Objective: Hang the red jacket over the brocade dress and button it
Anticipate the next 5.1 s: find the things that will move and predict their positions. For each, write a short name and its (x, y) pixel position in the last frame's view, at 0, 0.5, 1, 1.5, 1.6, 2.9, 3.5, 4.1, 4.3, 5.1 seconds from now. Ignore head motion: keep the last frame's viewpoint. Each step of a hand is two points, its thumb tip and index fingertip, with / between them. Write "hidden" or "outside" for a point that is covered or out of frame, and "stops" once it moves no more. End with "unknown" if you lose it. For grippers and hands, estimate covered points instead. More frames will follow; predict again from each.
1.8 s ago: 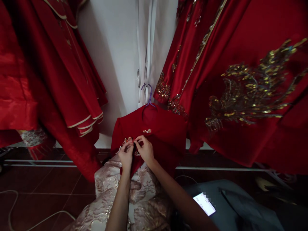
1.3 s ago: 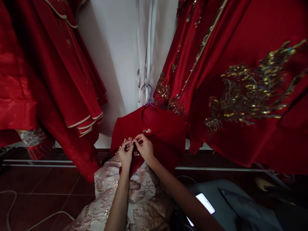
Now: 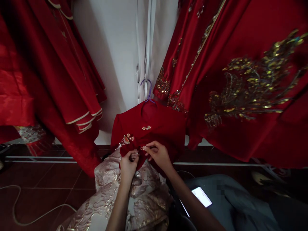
left hand: (138, 156)/(138, 153) (138, 155)/(137, 152) (138, 156)/(137, 153) (138, 156)/(137, 154) (137, 156)/(134, 152) (139, 157)/(138, 156) (141, 158)/(139, 156) (132, 141)/(132, 142) (132, 137)/(133, 139) (148, 132)/(147, 131)
right hand: (145, 148)/(147, 148) (141, 151)/(142, 151) (142, 152)/(140, 151) (142, 152)/(140, 153) (143, 153)/(141, 152) (143, 155)/(143, 154) (144, 155)/(144, 155) (148, 153)/(148, 155) (149, 154)/(149, 156) (157, 168)/(156, 168)

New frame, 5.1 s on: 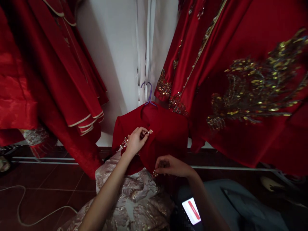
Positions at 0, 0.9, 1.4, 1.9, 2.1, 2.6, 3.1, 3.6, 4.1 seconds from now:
red jacket with jeweled clasps: (152, 139) (152, 141) (152, 140) (145, 126) (140, 129) (130, 140) (119, 153) stops
pink and gold brocade dress: (132, 198) (132, 198) (132, 198) (132, 198) (132, 198) (138, 180) (140, 178) (140, 180) (139, 180)
left hand: (148, 135)/(147, 134) (150, 134)/(152, 136) (144, 129)/(145, 126) (119, 123)/(120, 114) (114, 120)/(116, 119) unknown
right hand: (157, 172)/(156, 172) (155, 162)/(158, 163) (152, 125)/(149, 120) (163, 122)/(171, 121) (171, 121)/(175, 124) (180, 122)/(176, 123) (188, 117)/(186, 117) (188, 128)/(186, 127) (201, 122)/(200, 120)

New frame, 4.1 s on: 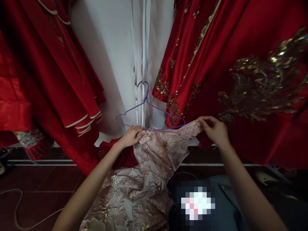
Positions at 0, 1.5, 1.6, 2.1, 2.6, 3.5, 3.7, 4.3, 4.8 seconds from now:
red jacket with jeweled clasps: (120, 156) (120, 156) (120, 156) (120, 156) (120, 156) (119, 153) (117, 153) (120, 147) (130, 147)
pink and gold brocade dress: (140, 180) (146, 178) (145, 177) (144, 176) (143, 177) (143, 178) (144, 179) (144, 182) (146, 182)
purple clothes hanger: (147, 108) (154, 108) (154, 108) (155, 107) (155, 107) (151, 109) stops
left hand: (145, 134)/(146, 136) (147, 134)/(149, 135) (136, 130)/(137, 132) (120, 130)/(121, 131) (116, 131)/(118, 129) (115, 144)/(111, 145) (114, 141)/(113, 143) (119, 117)/(117, 120) (134, 113)/(131, 112)
right hand: (201, 121)/(200, 119) (180, 111)/(180, 110) (180, 110)/(181, 109) (180, 108)/(182, 106) (179, 108)/(182, 106) (176, 112)/(177, 110) (176, 112)/(177, 110) (176, 113)/(177, 110) (172, 115)/(171, 117)

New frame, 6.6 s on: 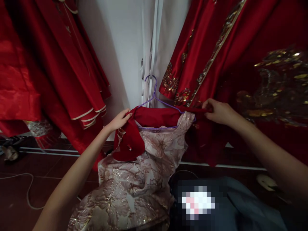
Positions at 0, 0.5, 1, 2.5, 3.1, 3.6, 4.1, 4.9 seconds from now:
red jacket with jeweled clasps: (143, 126) (147, 130) (154, 126) (154, 127) (153, 128) (153, 131) stops
left hand: (132, 114)/(130, 118) (139, 121)/(136, 120) (144, 129)/(143, 126) (154, 138)/(154, 138) (155, 137)/(159, 137) (144, 148)/(149, 141) unknown
right hand: (206, 116)/(203, 111) (178, 112)/(175, 119) (173, 127)/(171, 126) (157, 136)/(155, 129) (157, 134)/(157, 126) (180, 144)/(177, 140) (160, 149)/(160, 140) (143, 139)/(142, 131)

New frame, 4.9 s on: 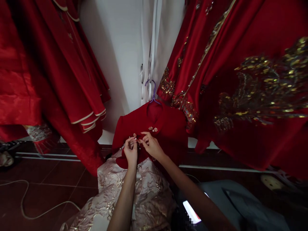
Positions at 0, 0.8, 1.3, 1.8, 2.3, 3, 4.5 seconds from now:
left hand: (136, 142)/(134, 139) (137, 142)/(136, 139) (137, 142)/(136, 140) (139, 152)/(138, 147) (139, 155)/(140, 149) (139, 153)/(139, 153) (138, 152)/(139, 149)
right hand: (143, 142)/(141, 134) (142, 140)/(140, 136) (142, 140)/(139, 135) (154, 146)/(152, 144) (153, 164)/(154, 162) (156, 160)/(161, 158) (145, 151)/(143, 148)

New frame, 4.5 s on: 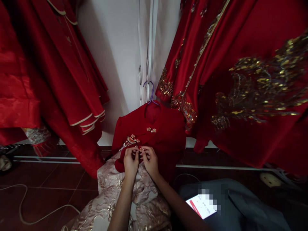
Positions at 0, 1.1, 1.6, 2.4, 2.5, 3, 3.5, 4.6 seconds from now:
left hand: (138, 152)/(138, 150) (137, 153)/(136, 149) (137, 153)/(136, 149) (139, 152)/(137, 151) (139, 152)/(137, 151) (140, 152)/(138, 151) (134, 141)/(134, 140) (145, 139)/(146, 143)
right hand: (144, 151)/(142, 149) (142, 152)/(140, 149) (145, 155)/(143, 151) (143, 152)/(141, 149) (143, 152)/(141, 149) (143, 155)/(141, 149) (146, 158)/(145, 154) (148, 157)/(152, 162)

